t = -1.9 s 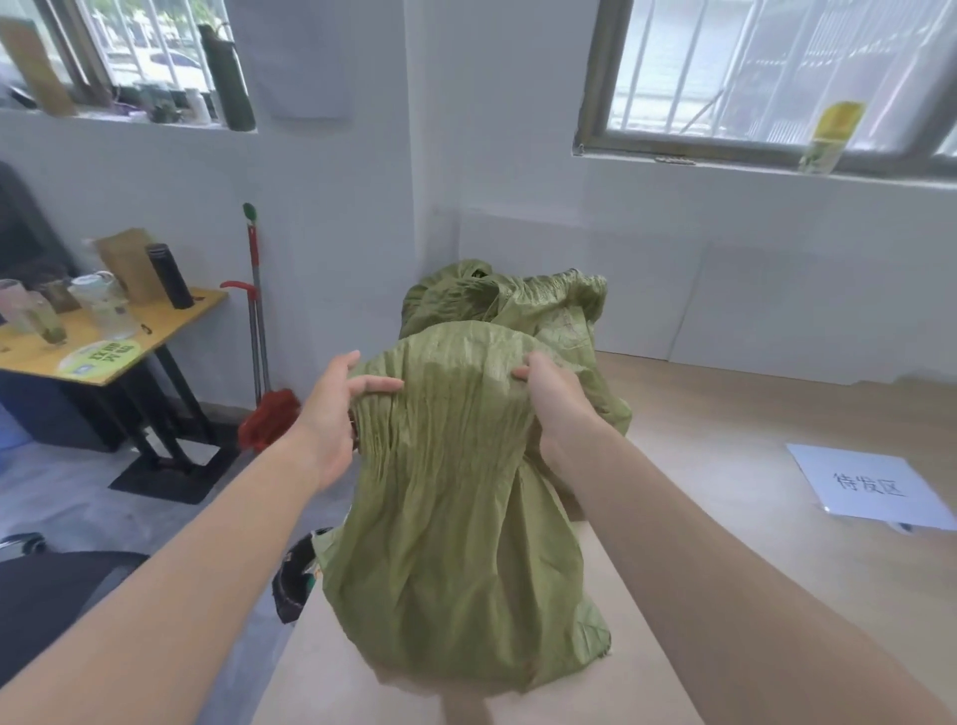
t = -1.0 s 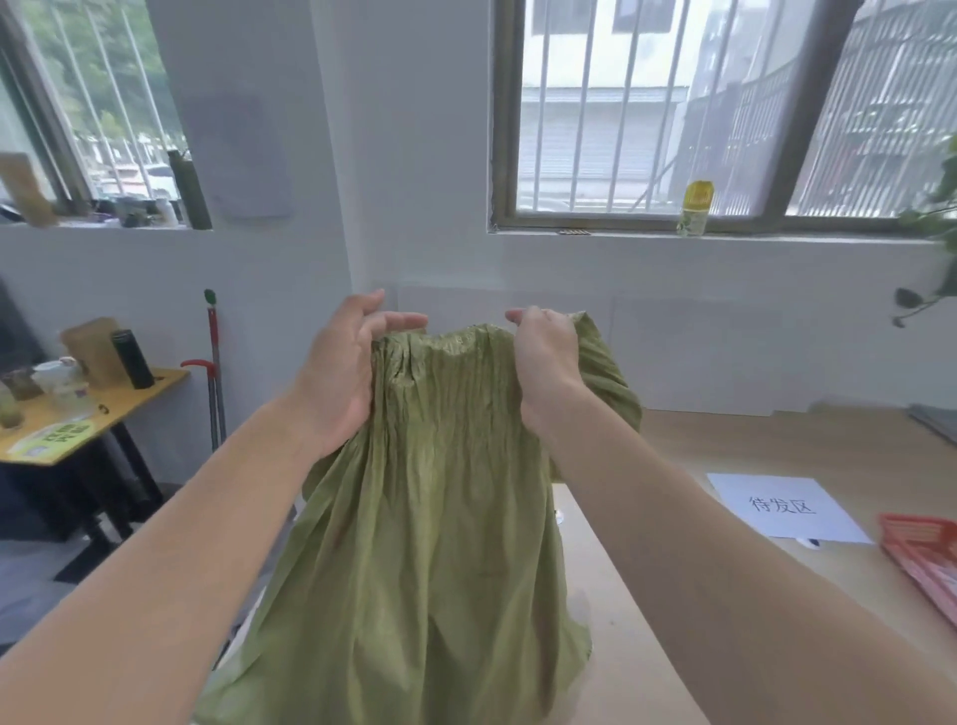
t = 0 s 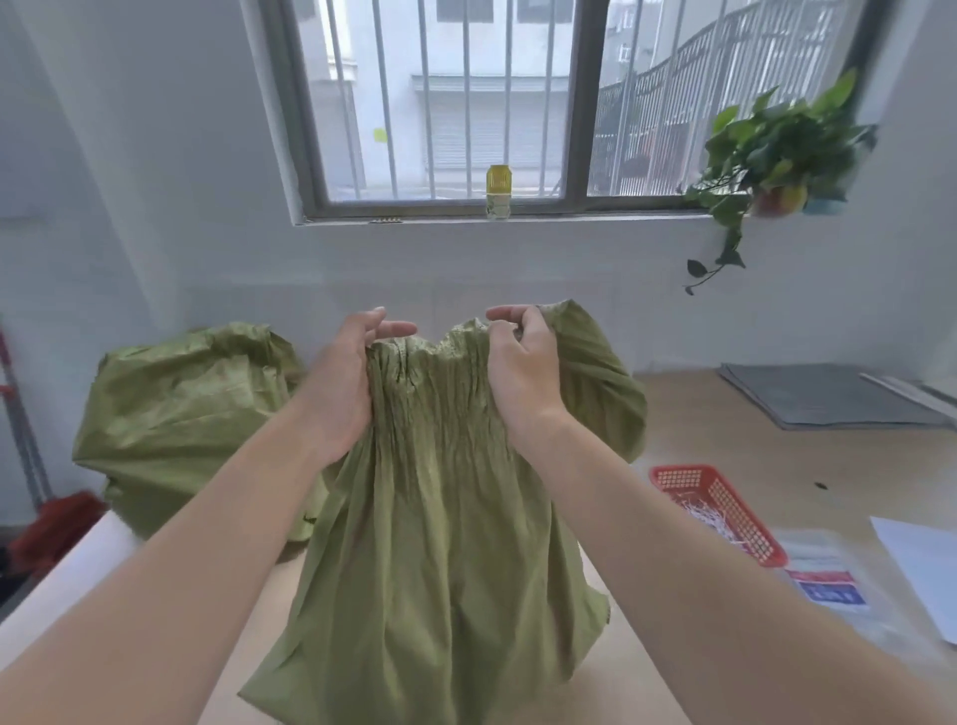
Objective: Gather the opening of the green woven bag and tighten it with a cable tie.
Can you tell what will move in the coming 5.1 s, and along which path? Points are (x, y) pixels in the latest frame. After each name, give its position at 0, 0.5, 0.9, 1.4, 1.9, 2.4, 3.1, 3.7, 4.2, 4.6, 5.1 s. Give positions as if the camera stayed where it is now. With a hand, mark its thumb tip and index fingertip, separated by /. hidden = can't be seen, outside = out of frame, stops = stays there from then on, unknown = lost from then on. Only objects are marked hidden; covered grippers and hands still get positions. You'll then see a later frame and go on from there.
green woven bag: (446, 523) (590, 537) (585, 560) (578, 467) (592, 469) (585, 489) (608, 501) (610, 504) (607, 509) (607, 509) (615, 511)
left hand: (385, 316)/(422, 337) (441, 434)/(427, 387) (467, 423)/(497, 460) (480, 397)/(479, 353) (461, 397)/(460, 381) (457, 397)/(456, 407) (466, 363)/(459, 394) (534, 452)/(513, 424) (521, 429)/(512, 425) (513, 427)/(496, 413) (530, 440)/(534, 445)
right hand: (491, 323)/(479, 310) (665, 369)/(676, 360) (621, 387)/(619, 430) (647, 369)/(650, 347) (693, 335)/(697, 321) (670, 375)/(674, 375) (701, 342)/(692, 343) (673, 382)/(682, 346) (668, 376)/(659, 374) (668, 378)/(652, 375) (637, 403)/(638, 388)

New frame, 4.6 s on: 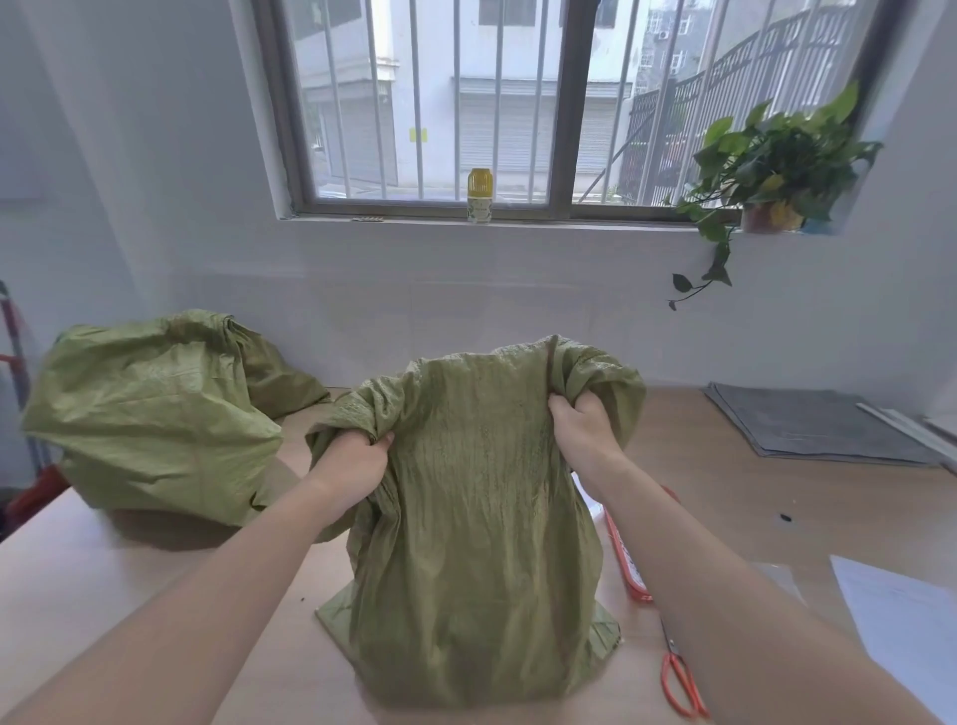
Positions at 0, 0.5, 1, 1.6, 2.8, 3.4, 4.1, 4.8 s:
green woven bag: (476, 520) (477, 523) (478, 525) (479, 527) (484, 532) (489, 517) (473, 517) (456, 500)
left hand: (390, 429)/(384, 414) (404, 444)/(412, 449) (428, 438)/(432, 438) (442, 433)/(453, 431) (478, 410)/(474, 420) (486, 390)/(522, 404) (473, 401)/(500, 403) (448, 415)/(436, 417)
right hand: (554, 392)/(543, 388) (511, 415)/(524, 400) (512, 408)/(513, 396) (506, 411)/(505, 397) (493, 430)/(486, 439) (485, 431)/(475, 439) (466, 432)/(460, 432) (443, 410)/(448, 426)

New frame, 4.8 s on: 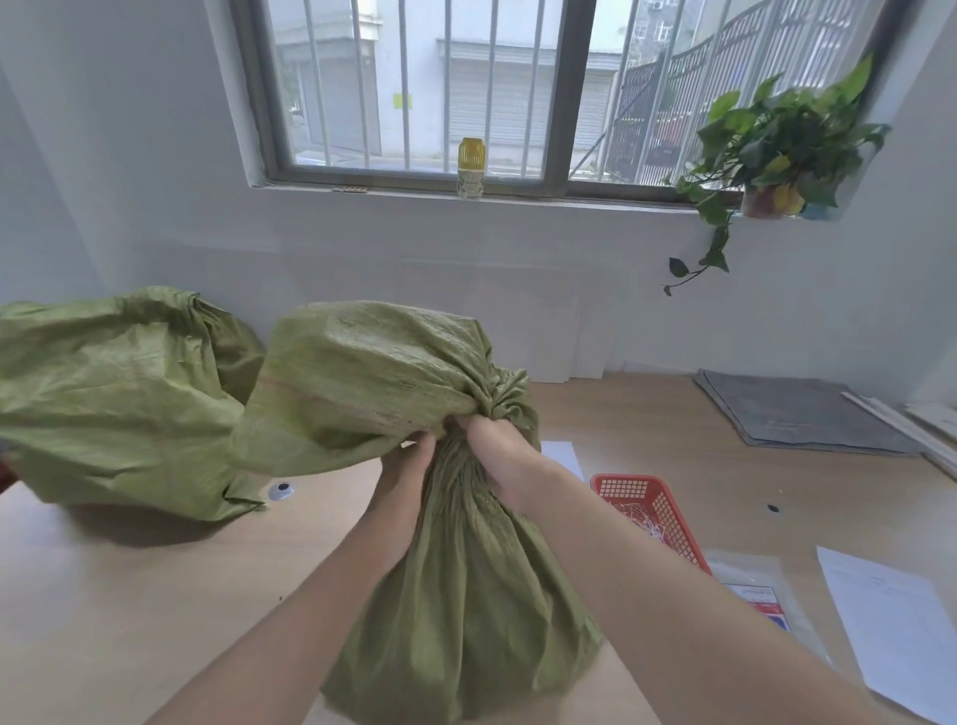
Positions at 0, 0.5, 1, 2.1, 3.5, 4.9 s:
green woven bag: (449, 511) (457, 525) (445, 524) (481, 530) (518, 590) (598, 623)
left hand: (441, 417)/(426, 417) (503, 472)/(480, 450) (501, 483)/(477, 487) (526, 511)/(511, 535) (515, 576)/(507, 574) (588, 617)/(583, 616)
right hand: (436, 413)/(440, 427) (423, 415)/(429, 406) (448, 435)/(438, 448) (511, 449)/(498, 445) (665, 600)/(665, 629) outside

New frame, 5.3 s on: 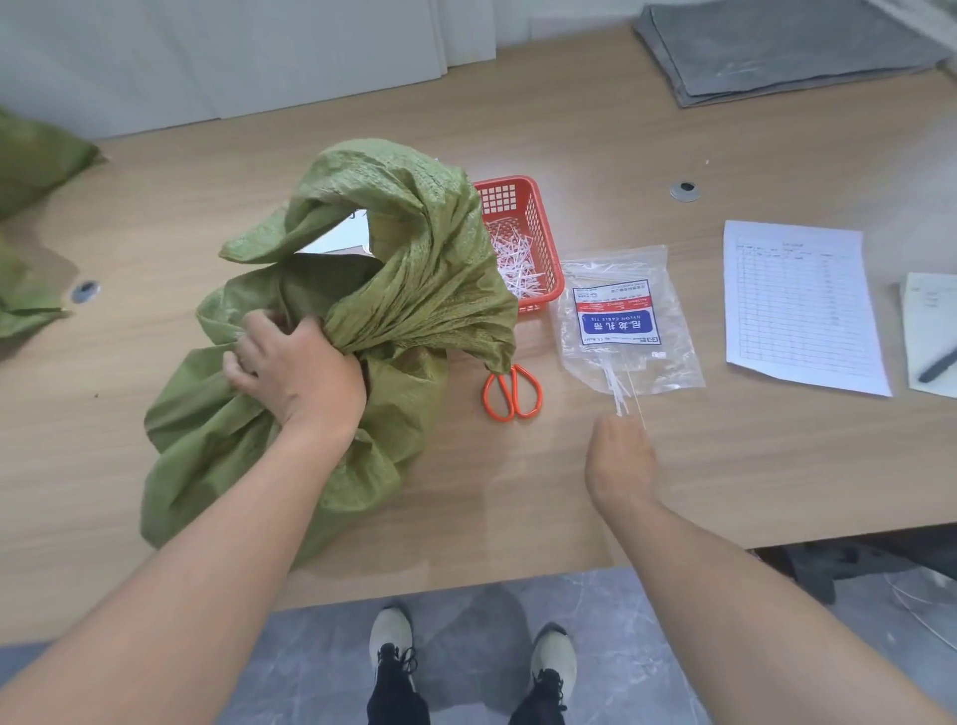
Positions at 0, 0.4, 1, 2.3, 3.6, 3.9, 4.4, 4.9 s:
green woven bag: (332, 351) (331, 351) (330, 358) (169, 354) (187, 328) (178, 330) (142, 329) (151, 337)
white cable tie: (621, 407) (615, 396) (547, 353) (182, 290) (151, 245) (186, 303) hidden hidden
left hand: (329, 357)/(326, 348) (333, 359)/(330, 349) (310, 348)/(321, 345) (107, 208)/(135, 230) (157, 231)/(178, 231) (157, 235)/(175, 237) (33, 201)/(134, 199) (126, 282)/(121, 275)
right hand: (628, 449)/(611, 442) (622, 443)/(609, 437) (550, 386)/(545, 380) (225, 333)/(204, 322) (153, 247)/(151, 250) (159, 255)/(159, 263) (141, 251)/(155, 247) (126, 260)/(162, 246)

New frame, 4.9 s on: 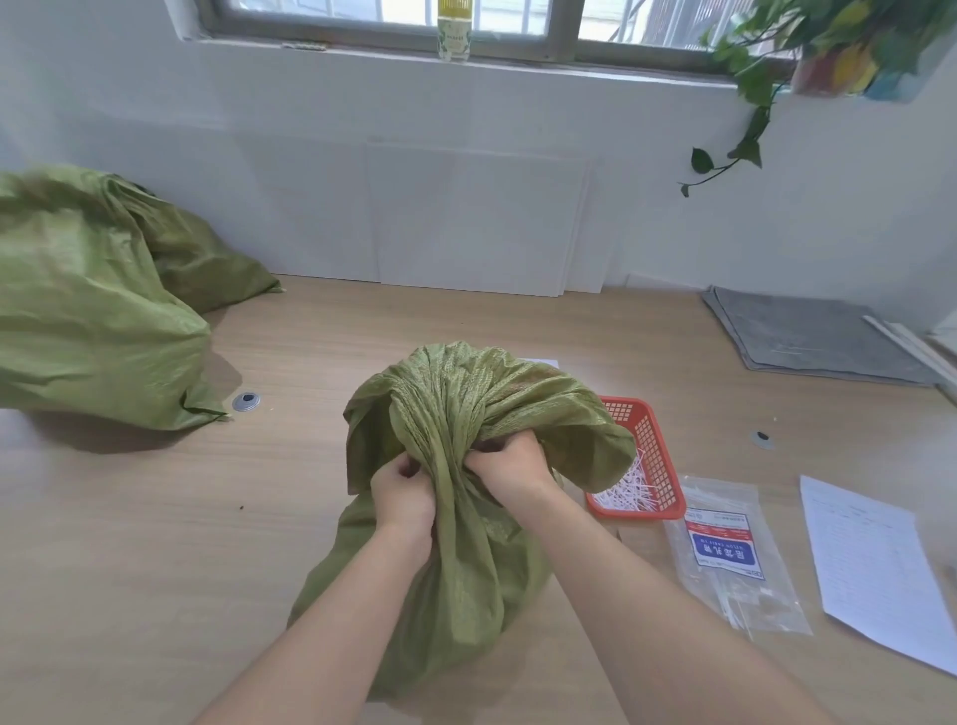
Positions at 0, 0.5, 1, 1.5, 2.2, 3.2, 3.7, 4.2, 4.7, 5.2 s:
green woven bag: (452, 516) (452, 517) (446, 520) (447, 528) (444, 534) (444, 531) (441, 541) stops
white cable tie: hidden hidden hidden (415, 487) (434, 462) (438, 462) (443, 477) (448, 488) stops
left hand: (438, 465)/(448, 464) (425, 462)/(435, 452) (413, 470)/(404, 473) (424, 491)/(408, 483) (433, 472)/(428, 464) (445, 469)/(438, 466) (442, 476)/(449, 479) (449, 479)/(447, 489) (452, 479)/(454, 491) (442, 486)/(436, 501)
right hand: (457, 455)/(468, 444) (463, 462)/(467, 458) (469, 472)/(469, 476) (450, 503)/(454, 521) (450, 456)/(443, 467) (444, 462)/(445, 471) (449, 475)/(453, 474) (458, 483)/(463, 489) (461, 481)/(468, 486) (473, 483)/(481, 490)

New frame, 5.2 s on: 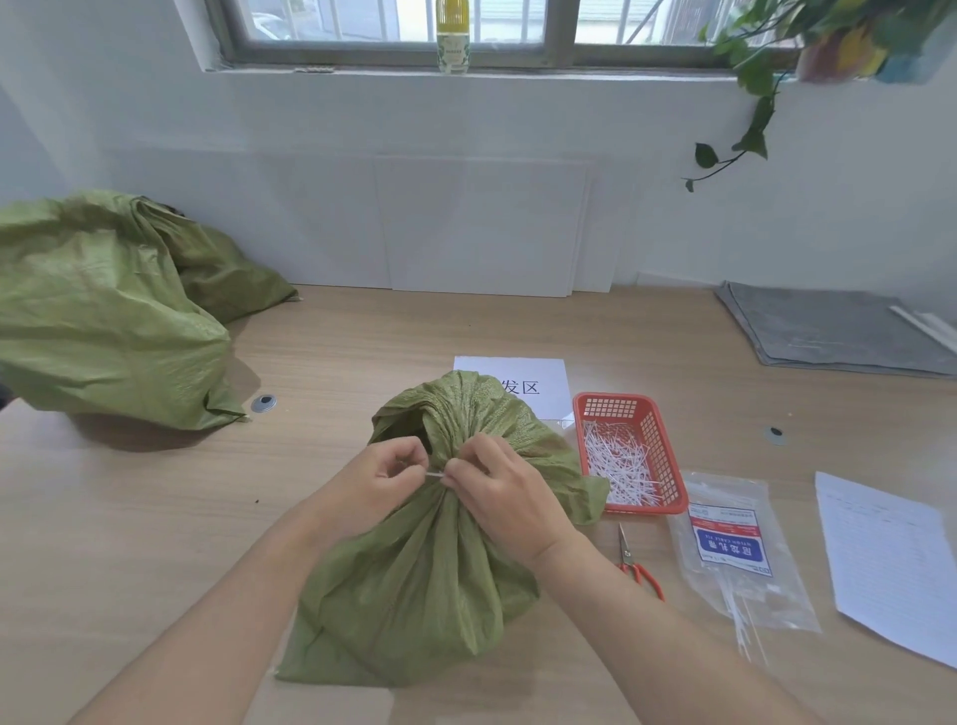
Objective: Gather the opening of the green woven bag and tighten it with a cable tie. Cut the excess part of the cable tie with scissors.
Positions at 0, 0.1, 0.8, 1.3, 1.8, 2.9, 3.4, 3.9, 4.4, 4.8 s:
green woven bag: (431, 535) (431, 534) (426, 531) (427, 534) (433, 528) (423, 504) stops
left hand: (423, 470)/(415, 484) (421, 473)/(414, 487) (440, 466)/(424, 499) (428, 472)/(414, 507) (379, 429)/(404, 446) (509, 549)/(532, 512) (636, 573)/(650, 550) (631, 545)/(642, 534) (612, 551)/(617, 543) (617, 549)/(620, 541)
right hand: (452, 468)/(462, 475) (453, 468)/(463, 477) (451, 466)/(461, 475) (450, 468)/(461, 477) (486, 427)/(469, 452) (659, 546)/(596, 544) (732, 577)/(701, 587) (687, 564)/(665, 589) (636, 588)/(632, 578) (641, 596)/(650, 587)

